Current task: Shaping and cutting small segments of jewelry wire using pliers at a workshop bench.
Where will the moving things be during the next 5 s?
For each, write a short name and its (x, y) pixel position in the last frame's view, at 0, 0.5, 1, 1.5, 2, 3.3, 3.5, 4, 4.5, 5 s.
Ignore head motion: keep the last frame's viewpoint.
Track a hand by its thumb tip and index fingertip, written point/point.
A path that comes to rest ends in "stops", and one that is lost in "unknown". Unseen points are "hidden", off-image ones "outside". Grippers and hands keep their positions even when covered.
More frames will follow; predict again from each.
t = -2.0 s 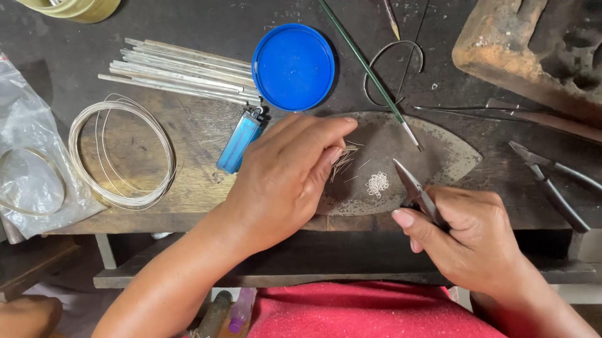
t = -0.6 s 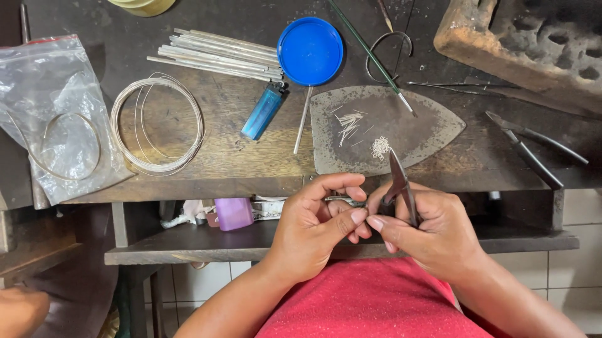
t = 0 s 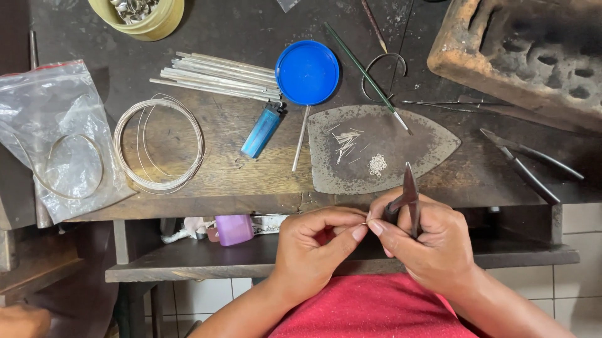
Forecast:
needle-nose pliers with red and dark handles: (410, 201) (388, 218) (382, 217) (376, 220) (377, 220) (378, 221) (378, 221) (381, 222) (377, 217) (376, 229)
short silver wire segment: (363, 223) (340, 189) (347, 193) (345, 193) (347, 192) (345, 196) (344, 196) (345, 199) (346, 193) (346, 207)
left hand: (363, 229)/(365, 225) (336, 196)/(340, 190) (341, 202)/(342, 196) (338, 201)/(339, 203) (340, 201)/(338, 203) (339, 205)/(336, 206) (336, 204)/(335, 207) (337, 206)/(336, 208) (338, 202)/(342, 200) (340, 219)/(341, 214)
right hand: (372, 223)/(408, 250) (373, 219)/(403, 238) (370, 220)/(399, 236) (366, 221)/(396, 238) (368, 218)/(396, 236) (364, 218)/(394, 235) (365, 220)/(394, 237) (368, 225)/(391, 238) (367, 217)/(396, 236) (366, 232)/(394, 249)

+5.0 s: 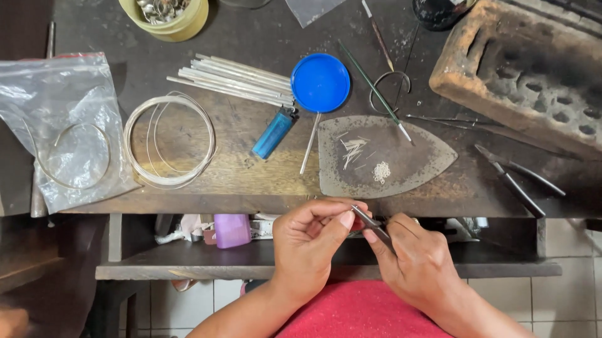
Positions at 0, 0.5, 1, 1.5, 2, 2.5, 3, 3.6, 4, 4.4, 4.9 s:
needle-nose pliers with red and dark handles: (379, 232) (384, 242) (385, 237) (395, 248) (390, 250) (384, 246) (381, 246) stops
short silver wire segment: (353, 208) (355, 219) (359, 210) (367, 214) (365, 219) (360, 216) (354, 214) stops
left hand: (349, 218)/(350, 213) (353, 231)/(358, 220) (354, 222)/(362, 217) (354, 214)/(359, 213) (360, 226)/(366, 222) (356, 222)/(359, 219) (347, 216)/(348, 214) (346, 219)/(350, 217) (346, 218)/(351, 216) (347, 218)/(351, 217) (347, 223)/(351, 217)
right hand: (370, 234)/(395, 251) (375, 244)/(396, 259) (375, 236)/(400, 255) (392, 260)/(394, 294) (397, 262)/(412, 298) (395, 256)/(416, 273) (382, 267)/(400, 290) (384, 260)/(401, 287) (384, 259)/(404, 283) (381, 258)/(404, 290) (384, 260)/(405, 291)

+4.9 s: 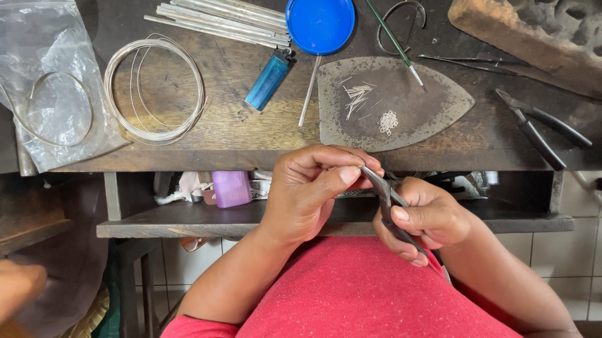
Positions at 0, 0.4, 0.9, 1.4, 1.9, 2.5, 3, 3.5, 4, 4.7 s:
short silver wire segment: (361, 167) (364, 169) (366, 170) (368, 171) (368, 172) (369, 172) (371, 173) (372, 175) (372, 171) (366, 169)
left hand: (354, 174)/(359, 169) (357, 176)/(361, 172) (359, 176)/(363, 172) (361, 178)/(364, 173) (364, 179)/(367, 175) (364, 179)/(368, 176) (369, 181)/(370, 179) (369, 180)/(371, 177) stops
right hand: (395, 214)/(414, 246) (399, 216)/(418, 248) (399, 218)/(417, 250) (402, 219)/(420, 251) (404, 219)/(424, 250) (397, 219)/(414, 249) (378, 202)/(390, 210) (389, 220)/(396, 243) (390, 218)/(398, 244) (382, 191)/(387, 189)

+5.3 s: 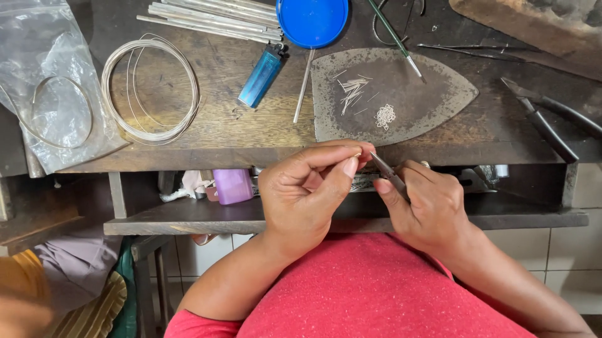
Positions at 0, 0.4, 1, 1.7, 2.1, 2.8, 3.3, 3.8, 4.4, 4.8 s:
needle-nose pliers with red and dark handles: (397, 182) (395, 185) (392, 187) (392, 205) (390, 202) (392, 186) (390, 188) (400, 189) (395, 193) (386, 184)
short silver wire segment: (358, 155) (362, 158) (358, 159) (360, 180) (359, 178) (351, 158) (354, 163) (371, 160) (355, 173) (350, 157)
left hand: (354, 162)/(359, 156) (355, 165)/(362, 160) (354, 167)/(357, 161) (353, 182)/(354, 183) (355, 180)/(356, 182) (340, 163)/(343, 162) (352, 171)/(350, 168) (327, 163)/(328, 155) (347, 183)/(356, 162) (346, 171)/(350, 161)
right hand: (382, 184)/(403, 197) (381, 186)/(408, 202) (376, 191)/(398, 203) (391, 222)/(403, 252) (386, 220)/(409, 247) (377, 197)/(392, 213) (375, 194)/(401, 208) (385, 198)/(400, 218) (376, 194)/(406, 203) (375, 180)/(405, 200)

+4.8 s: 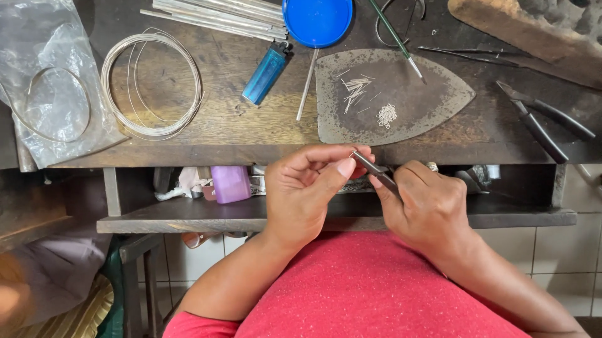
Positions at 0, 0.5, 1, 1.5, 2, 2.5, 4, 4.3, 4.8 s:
needle-nose pliers with red and dark handles: (387, 181) (381, 183) (388, 189) (383, 198) (384, 198) (385, 198) (388, 189) (395, 169) (391, 165)
short silver wire segment: (353, 153) (349, 156) (353, 157) (354, 169) (354, 167) (356, 167) (355, 162) (329, 140) (329, 136)
left hand: (350, 165)/(354, 155) (346, 165)/(351, 153) (344, 164)/(348, 162) (347, 175)/(350, 171) (347, 172)/(352, 170) (350, 174)/(353, 170) (350, 170)/(352, 164) (328, 148)/(326, 139) (325, 140)/(328, 136)
right hand: (376, 176)/(404, 197) (372, 180)/(401, 201) (374, 198)/(386, 218) (384, 213)/(398, 247) (388, 211)/(408, 242) (385, 211)/(406, 243) (373, 184)/(391, 196) (385, 170)/(408, 192) (378, 172)/(413, 184)

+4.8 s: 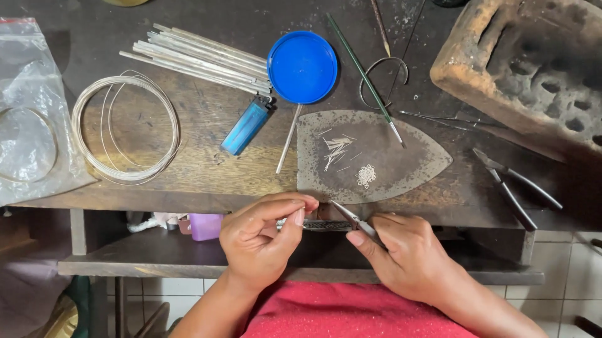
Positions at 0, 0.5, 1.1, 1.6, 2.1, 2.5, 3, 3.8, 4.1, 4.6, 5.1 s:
needle-nose pliers with red and dark handles: (367, 228) (363, 232) (352, 269) (350, 261) (354, 256) (357, 249) (362, 283) (360, 294) (358, 295) (351, 286) (362, 253)
short silver wire segment: (304, 207) (296, 215) (315, 248) (313, 238) (317, 237) (321, 228) (325, 256) (327, 272) (327, 274) (327, 268) (308, 258)
left hand: (300, 210)/(302, 207) (296, 223)/(295, 218) (307, 269)/(312, 259) (305, 255)/(311, 254) (305, 259)/(308, 256) (312, 245)/(311, 247) (316, 262)/(315, 262) (318, 281)/(325, 276) (318, 281)/(324, 282) (317, 281)/(314, 283) (302, 260)/(301, 259)
right hand: (353, 236)/(387, 249) (353, 240)/(380, 256) (338, 272)/(368, 283) (335, 262)/(367, 278) (342, 261)/(372, 281) (343, 257)/(369, 269) (355, 312)/(362, 326) (356, 321)/outside (349, 319)/(374, 336) (338, 307)/(350, 321) (346, 265)/(374, 271)

